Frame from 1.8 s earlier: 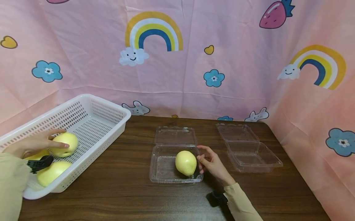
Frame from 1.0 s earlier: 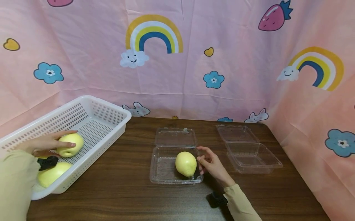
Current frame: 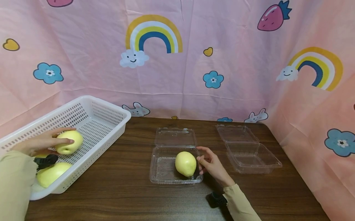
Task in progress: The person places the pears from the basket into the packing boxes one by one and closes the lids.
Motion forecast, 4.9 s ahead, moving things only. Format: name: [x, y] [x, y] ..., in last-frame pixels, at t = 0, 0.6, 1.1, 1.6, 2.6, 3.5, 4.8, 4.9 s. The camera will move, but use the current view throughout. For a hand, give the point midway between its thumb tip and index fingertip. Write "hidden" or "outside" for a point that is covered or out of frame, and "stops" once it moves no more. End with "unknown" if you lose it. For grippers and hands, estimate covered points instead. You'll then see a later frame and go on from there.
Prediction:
yellow pear: [69, 142] [68, 140] [71, 135] [80, 133] [94, 130] [111, 131] [133, 144] [135, 145]
left hand: [69, 136] [71, 132] [73, 129] [81, 126] [94, 123] [111, 125] [134, 140] [136, 140]

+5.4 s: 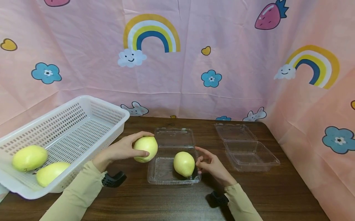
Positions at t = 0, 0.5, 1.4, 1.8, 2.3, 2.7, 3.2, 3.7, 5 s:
yellow pear: [145, 149] [152, 155] [164, 161] [165, 166] stops
left hand: [146, 145] [152, 150] [165, 160] [167, 165] [167, 167] [165, 166] [161, 161] [151, 153] [148, 147]

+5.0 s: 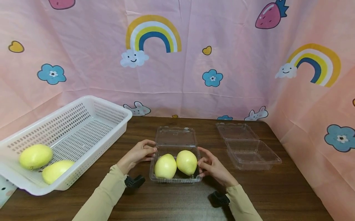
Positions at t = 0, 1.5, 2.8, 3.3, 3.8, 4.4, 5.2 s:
right hand: [192, 155] [192, 155] [192, 142] [192, 142] [192, 143] [192, 144] [195, 147]

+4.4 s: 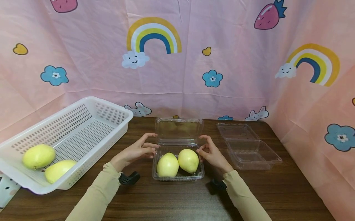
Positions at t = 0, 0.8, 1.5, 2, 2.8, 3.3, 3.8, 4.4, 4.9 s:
left hand: [150, 142] [148, 144] [147, 148] [148, 149] [148, 150] [149, 153] [150, 159] stops
right hand: [192, 143] [195, 147] [197, 151] [198, 155] [196, 153] [196, 155] [195, 158] [194, 162] [194, 162]

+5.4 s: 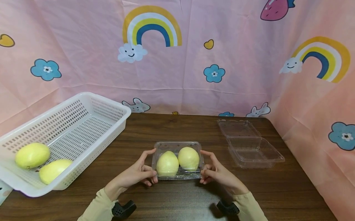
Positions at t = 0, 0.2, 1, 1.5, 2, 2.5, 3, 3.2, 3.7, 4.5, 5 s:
yellow pear: [168, 164] [168, 164] [168, 164] [168, 164] [168, 164] [168, 164] [168, 164] [168, 164] [168, 164] [168, 162] [168, 157]
left hand: [151, 160] [151, 160] [151, 160] [151, 160] [151, 160] [151, 160] [151, 163] [152, 163] [161, 163] [168, 159] [168, 154]
right hand: [196, 161] [195, 161] [195, 161] [195, 161] [195, 162] [196, 161] [194, 164] [191, 163] [182, 167] [180, 159] [180, 154]

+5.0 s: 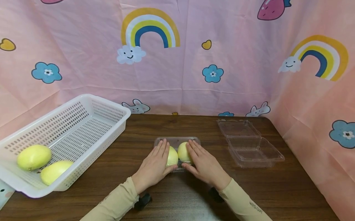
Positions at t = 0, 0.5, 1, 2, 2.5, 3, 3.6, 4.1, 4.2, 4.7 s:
yellow pear: [168, 157] [168, 150] [168, 143] [167, 130] [167, 126] [168, 122] stops
clear plastic clamshell box: [177, 154] [177, 147] [177, 141] [175, 128] [175, 123] [174, 119] stops
left hand: [167, 155] [166, 148] [166, 140] [163, 145] [155, 149] [151, 149] [149, 152] [149, 153] [148, 153] [145, 153]
right hand: [179, 154] [178, 148] [175, 142] unknown

